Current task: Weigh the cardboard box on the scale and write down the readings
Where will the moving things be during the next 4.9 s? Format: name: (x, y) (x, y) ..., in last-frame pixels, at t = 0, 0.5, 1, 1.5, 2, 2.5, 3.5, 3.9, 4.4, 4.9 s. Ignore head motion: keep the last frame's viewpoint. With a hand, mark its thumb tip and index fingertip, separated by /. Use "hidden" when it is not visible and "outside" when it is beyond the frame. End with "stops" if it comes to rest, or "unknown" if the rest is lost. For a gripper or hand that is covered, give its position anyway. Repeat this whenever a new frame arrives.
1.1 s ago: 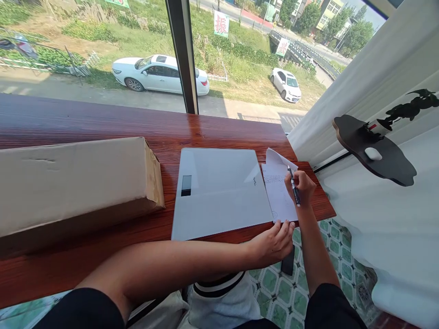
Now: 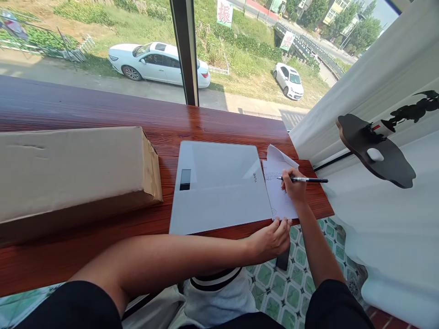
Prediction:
black pen: (304, 179) (297, 179) (296, 179) (297, 178) (296, 178) (298, 177) (297, 178) (297, 177) (311, 181) (288, 168)
right hand: (283, 171)/(285, 180) (278, 172)/(279, 182) (277, 172)/(279, 182) (278, 172)/(279, 181) (278, 172)/(279, 181) (280, 171)/(279, 180) (279, 171)/(279, 181) (279, 171)/(280, 181) (294, 166)/(294, 171) (291, 171)/(294, 166)

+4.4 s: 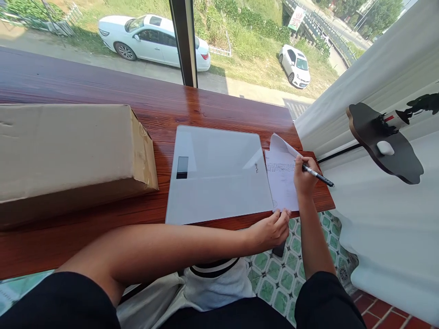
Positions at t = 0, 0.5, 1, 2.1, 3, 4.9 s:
black pen: (315, 174) (291, 159) (284, 158) (282, 165) stops
left hand: (284, 233)/(288, 221) (284, 232)/(287, 221) (284, 233)/(287, 221) (277, 233)/(291, 229) (231, 247)/(244, 239) outside
right hand: (299, 157)/(297, 162) (294, 163)/(297, 157) (293, 165)/(294, 158) (292, 162)/(291, 163) (295, 160)/(293, 162) (304, 158)/(297, 160)

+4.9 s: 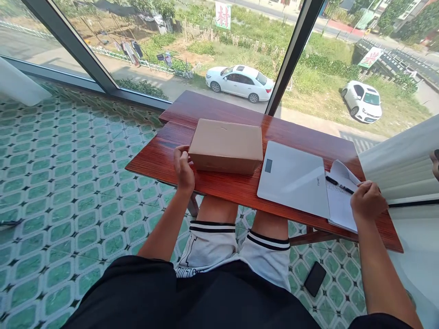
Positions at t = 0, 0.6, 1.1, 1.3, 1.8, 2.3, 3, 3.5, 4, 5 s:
brown cardboard box: (226, 146) (226, 146) (226, 146) (226, 145) (226, 146) (229, 143) (262, 144) (297, 150) (316, 163) (314, 169)
left hand: (184, 153)/(189, 149) (185, 152)/(190, 140) (189, 155)/(196, 146) (203, 156)/(196, 150) (204, 155)/(198, 153) (205, 156)/(196, 148) (237, 155)/(226, 145) (271, 159)/(261, 145) (288, 167)/(282, 146) (289, 174)/(281, 156)
right hand: (367, 185)/(358, 186) (277, 155)/(276, 147) (259, 152)/(250, 151) (259, 153)/(250, 150) (254, 153)/(253, 146) (251, 158)/(257, 147) (287, 163)/(286, 156) (320, 173)/(319, 164) (340, 182)/(334, 175) (337, 187)/(333, 181)

